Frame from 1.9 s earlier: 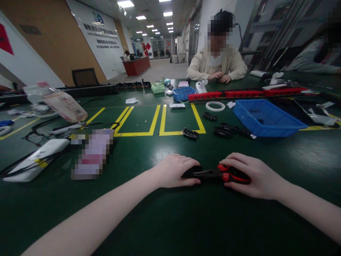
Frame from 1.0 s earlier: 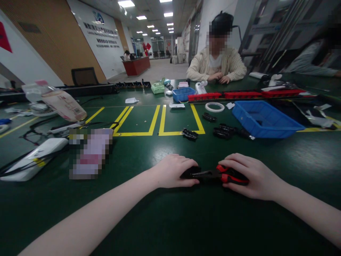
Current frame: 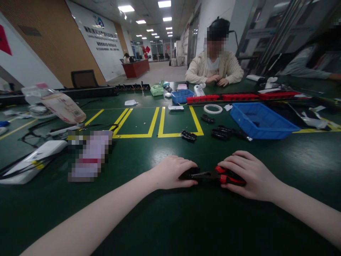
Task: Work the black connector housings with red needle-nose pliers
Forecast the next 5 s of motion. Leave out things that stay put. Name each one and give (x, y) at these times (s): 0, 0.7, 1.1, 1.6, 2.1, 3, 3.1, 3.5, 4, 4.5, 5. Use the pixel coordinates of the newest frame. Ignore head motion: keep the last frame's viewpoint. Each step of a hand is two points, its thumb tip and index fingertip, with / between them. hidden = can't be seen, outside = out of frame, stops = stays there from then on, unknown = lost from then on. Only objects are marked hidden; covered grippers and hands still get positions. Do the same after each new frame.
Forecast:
red-handled needle-nose pliers: (220, 176) (220, 174) (219, 174) (221, 174) (223, 175) (223, 176) (224, 176) (223, 177) (220, 178) (220, 175) (227, 165)
left hand: (196, 184)/(197, 171) (197, 186)/(198, 171) (198, 187)/(199, 170) (200, 183)/(199, 166) (198, 186)/(199, 168) (198, 185)/(199, 168) (197, 185)/(199, 168) (196, 185)/(200, 169) (197, 186)/(201, 169) (198, 184)/(203, 168) (196, 179)/(198, 163)
right hand: (224, 182)/(218, 167) (224, 182)/(217, 167) (223, 182)/(217, 167) (225, 182)/(218, 167) (228, 184)/(220, 169) (230, 184)/(221, 169) (230, 185)/(221, 169) (230, 184)/(221, 170) (227, 186)/(218, 171) (226, 182)/(218, 167) (233, 170)/(223, 156)

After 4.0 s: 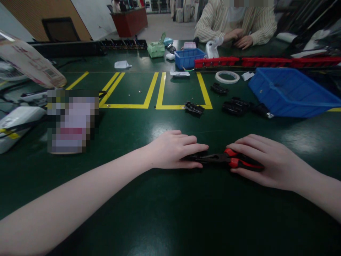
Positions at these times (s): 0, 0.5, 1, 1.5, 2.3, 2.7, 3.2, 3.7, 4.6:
red-handled needle-nose pliers: (229, 159) (229, 155) (238, 144) (241, 139) stops
black connector housing: (192, 157) (192, 156) (193, 150) (195, 153) (194, 157) (198, 162) (199, 163) (198, 163) (195, 160)
left hand: (200, 166)/(206, 148) (202, 164)/(209, 147) (199, 159)/(204, 141) (200, 164)/(204, 146) (210, 174)/(207, 148) (215, 186)/(212, 152) (214, 182)/(215, 143) (221, 185)/(204, 158) (214, 183)/(203, 157)
right hand: (234, 167)/(226, 151) (234, 163)/(227, 146) (243, 150)/(235, 133) (220, 153)/(210, 151) (225, 166)/(216, 166) (227, 163)/(225, 170) (226, 165)/(219, 168) (219, 160)/(212, 162) (214, 164)/(210, 167)

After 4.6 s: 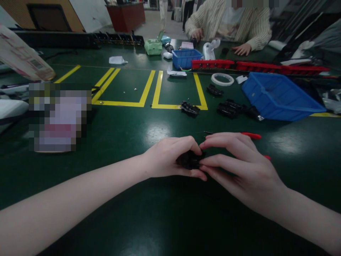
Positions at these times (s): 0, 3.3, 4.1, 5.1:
red-handled needle-nose pliers: (234, 137) (234, 137) (235, 142) (229, 142)
black connector housing: (190, 160) (194, 144) (196, 153) (186, 151)
left hand: (207, 182)/(198, 157) (194, 144)/(194, 130) (199, 154)/(202, 140) (194, 165)/(198, 135)

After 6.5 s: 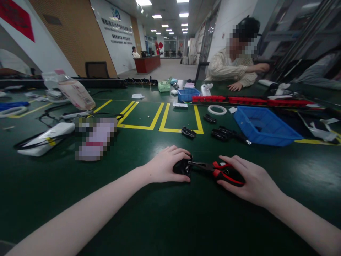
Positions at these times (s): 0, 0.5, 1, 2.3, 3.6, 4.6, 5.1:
right hand: (221, 180)/(220, 160) (222, 178)/(222, 161) (222, 177)/(219, 162) stops

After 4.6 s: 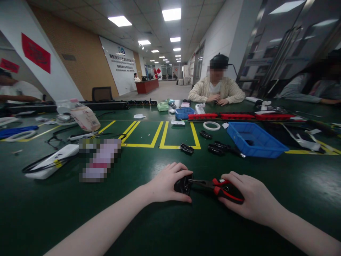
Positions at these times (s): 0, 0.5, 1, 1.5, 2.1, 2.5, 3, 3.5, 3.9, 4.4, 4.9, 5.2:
red-handled needle-nose pliers: (216, 187) (215, 187) (221, 181) (217, 188) (214, 183) stops
black connector housing: (183, 186) (183, 185) (185, 182) (185, 180) stops
left hand: (192, 204)/(194, 173) (191, 206)/(191, 182) (185, 194)/(192, 184) (186, 189)/(193, 185) (187, 188)/(189, 184) (187, 187)/(187, 186) (187, 187)/(190, 185) (188, 188)/(196, 177) stops
right hand: (223, 197)/(220, 181) (222, 196)/(219, 179) (227, 189)/(224, 171) (226, 195)/(215, 176) (217, 191)/(214, 176) (216, 190)/(212, 175) (217, 191)/(214, 177) stops

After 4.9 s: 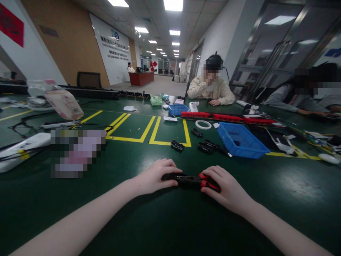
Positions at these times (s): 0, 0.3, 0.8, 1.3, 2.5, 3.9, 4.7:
right hand: (203, 187)/(201, 177) (203, 188)/(201, 177) (206, 181)/(201, 175) (209, 179)/(201, 176) stops

